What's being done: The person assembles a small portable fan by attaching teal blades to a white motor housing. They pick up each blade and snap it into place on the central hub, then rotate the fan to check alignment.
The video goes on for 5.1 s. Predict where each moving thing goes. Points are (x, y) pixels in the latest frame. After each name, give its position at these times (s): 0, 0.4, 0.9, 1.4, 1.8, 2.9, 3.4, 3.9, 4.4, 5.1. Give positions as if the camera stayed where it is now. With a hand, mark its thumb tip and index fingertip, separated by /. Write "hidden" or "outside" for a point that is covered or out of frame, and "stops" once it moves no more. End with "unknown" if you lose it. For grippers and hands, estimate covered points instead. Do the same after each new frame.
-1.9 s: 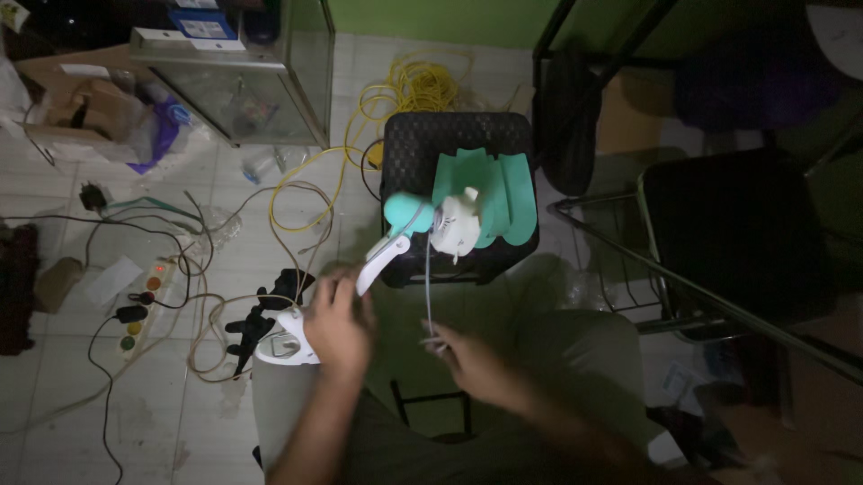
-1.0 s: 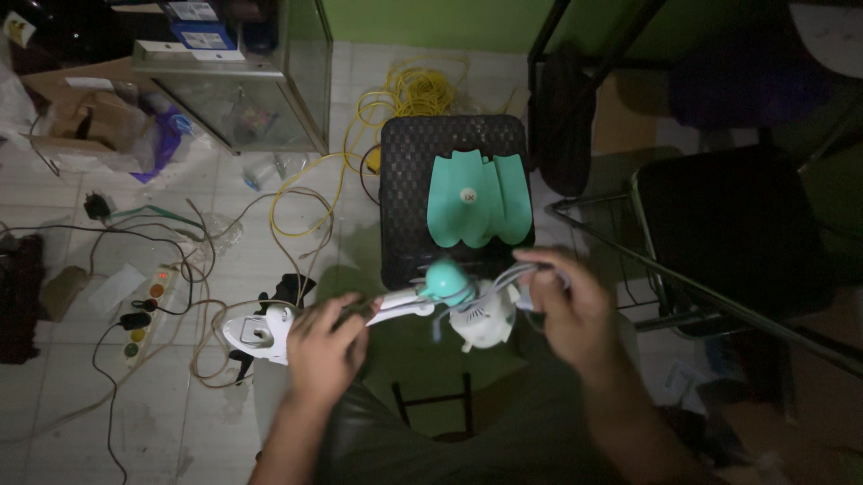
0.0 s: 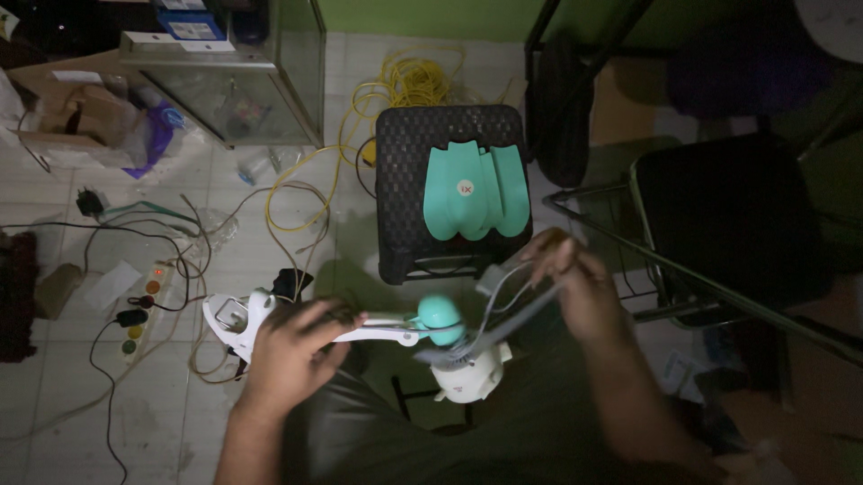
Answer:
white and teal clip fan body: (411, 330) (406, 338) (388, 314) (421, 306) (434, 287) (420, 232) (410, 231) (413, 264) (417, 290) (417, 270)
left hand: (343, 341)/(359, 319) (344, 347)/(355, 323) (338, 337)/(336, 307) (369, 332)/(369, 300) (380, 320)/(382, 286) (367, 283)/(372, 245) (347, 286)/(364, 249) (339, 305)/(355, 276) (340, 308)/(360, 290) (382, 294)/(372, 268)
right hand: (568, 245)/(539, 267) (636, 224)/(598, 258) (503, 331)/(481, 321) (432, 340)/(424, 328) (450, 288)/(452, 278) (441, 251)/(423, 264) (433, 281)/(417, 290) (474, 270)/(478, 277) (487, 263)/(485, 262) (453, 270)/(436, 282)

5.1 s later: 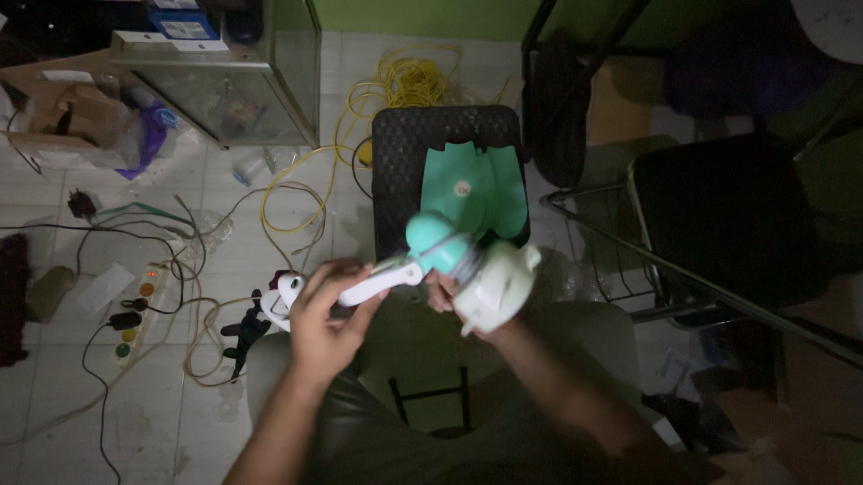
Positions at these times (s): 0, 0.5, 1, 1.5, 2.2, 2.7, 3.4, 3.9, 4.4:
white and teal clip fan body: (414, 269) (409, 250) (401, 288) (410, 321) (408, 267) (404, 265) (422, 325) (433, 328) (396, 261)
left hand: (379, 294)/(369, 268) (353, 288)/(359, 265) (326, 308)/(347, 289) (361, 327)/(359, 306) (370, 299)/(358, 280) (348, 301)/(355, 279) (369, 334)/(373, 314) (377, 337)/(383, 315) (346, 296)/(340, 273)
right hand: (450, 269)/(433, 282) (435, 332)/(437, 327) (493, 313)/(490, 301) (475, 283)/(477, 283) (407, 345)/(401, 326) (471, 376)/(460, 361) (486, 266)/(483, 270) (480, 342)/(448, 298) (438, 342)/(436, 351)

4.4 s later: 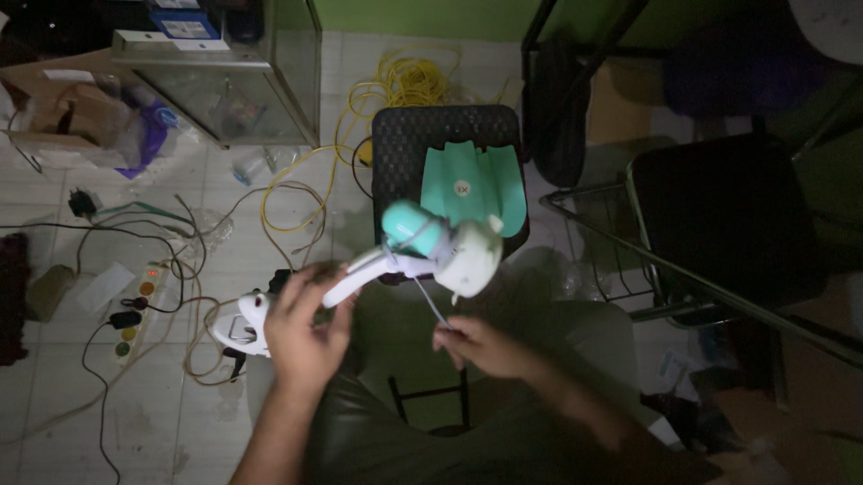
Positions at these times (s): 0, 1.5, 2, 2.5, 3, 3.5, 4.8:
white and teal clip fan body: (396, 259) (440, 341) (428, 312) (409, 274) (415, 274) (431, 294) (442, 286)
left hand: (346, 293)/(340, 271) (384, 343)/(396, 322) (384, 322)/(383, 298) (358, 305)/(357, 283) (375, 313)/(371, 288) (398, 341)/(391, 312) (424, 350)/(417, 324)
right hand: (438, 340)/(436, 349) (452, 286)/(449, 288) (441, 314)/(434, 317) (449, 344)/(439, 331) (459, 326)/(462, 310) (447, 292)/(454, 271) (493, 281)/(479, 234)

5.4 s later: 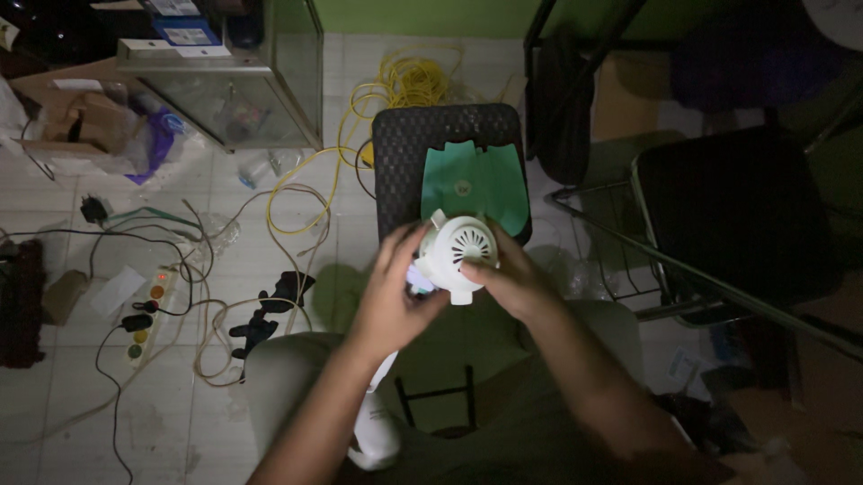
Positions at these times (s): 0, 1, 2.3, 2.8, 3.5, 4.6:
white and teal clip fan body: (433, 276) (405, 273) (401, 267) (402, 256) (408, 258) (410, 257)
plain teal fan blade: (510, 189) (510, 189) (539, 181) (516, 234) (502, 253) (500, 254)
left hand: (446, 294)/(428, 223) (416, 282)/(402, 244) (406, 272)/(393, 235) (406, 263)/(400, 225) stops
right hand: (463, 271)/(455, 223) (518, 195)/(532, 184) (555, 184)/(564, 171) (526, 224)/(531, 215) (511, 243)/(514, 228) (507, 243)/(511, 225)

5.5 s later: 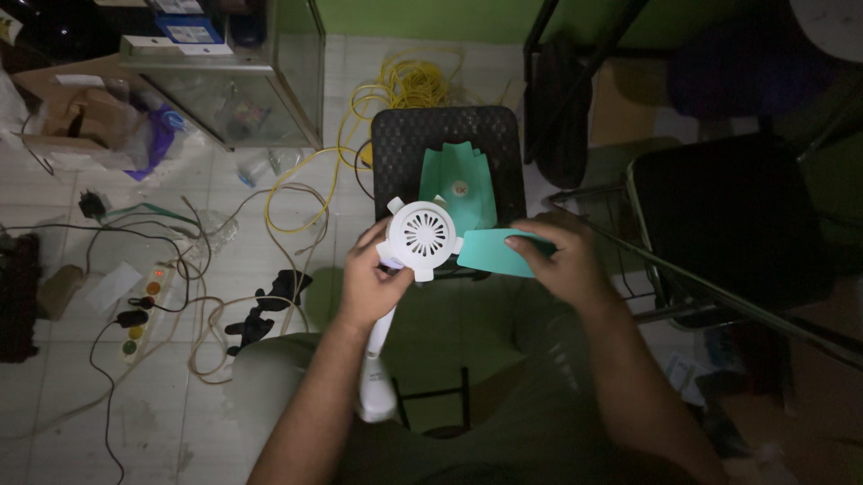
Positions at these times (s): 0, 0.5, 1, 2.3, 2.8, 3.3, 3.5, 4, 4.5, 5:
white and teal clip fan body: (414, 256) (412, 255) (415, 256) (408, 270) (408, 269) (409, 269) (409, 269) (399, 264) (393, 255) (389, 253)
plain teal fan blade: (506, 252) (502, 252) (498, 256) (487, 272) (485, 271) (485, 271) (486, 272) (475, 266) (453, 279) (446, 301)
left hand: (410, 265)/(408, 229) (410, 264)/(403, 228) (410, 264)/(403, 226) (411, 245)/(413, 234) (413, 243)/(415, 233) (415, 245)/(415, 233) (413, 245)/(414, 232) (396, 240)/(400, 228) (402, 247)/(387, 220) (387, 239)/(382, 225)
right hand: (511, 246)/(512, 230) (508, 247)/(510, 232) (505, 249)/(508, 233) (493, 262)/(496, 246) (493, 262)/(497, 247) (492, 262)/(495, 247) (490, 261)/(496, 247) (482, 256)/(487, 242) (466, 269)/(470, 267) (472, 257)/(460, 271)

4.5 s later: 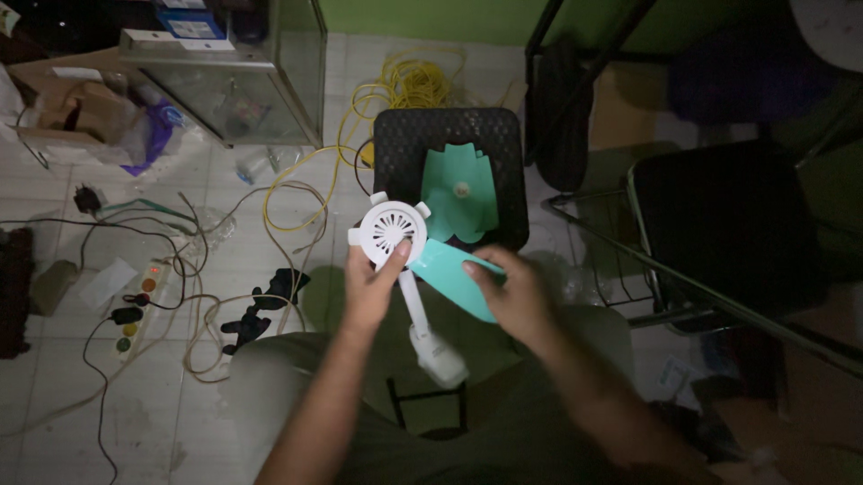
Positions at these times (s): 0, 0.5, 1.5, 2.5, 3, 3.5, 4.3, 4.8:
plain teal fan blade: (456, 279) (449, 301) (429, 325) (421, 324) stops
teal fan blade with round sticker: (462, 193) (462, 193) (454, 186) (487, 230) (487, 239) stops
left hand: (406, 246)/(391, 220) (391, 238)/(386, 224) (394, 241)/(393, 222) (388, 231)/(391, 217) (390, 233)/(391, 216) (393, 236)/(393, 219) stops
right hand: (469, 269)/(473, 267) (475, 258)/(463, 271) (461, 212)/(484, 170) (519, 222)/(512, 208) (519, 227)/(512, 213) stops

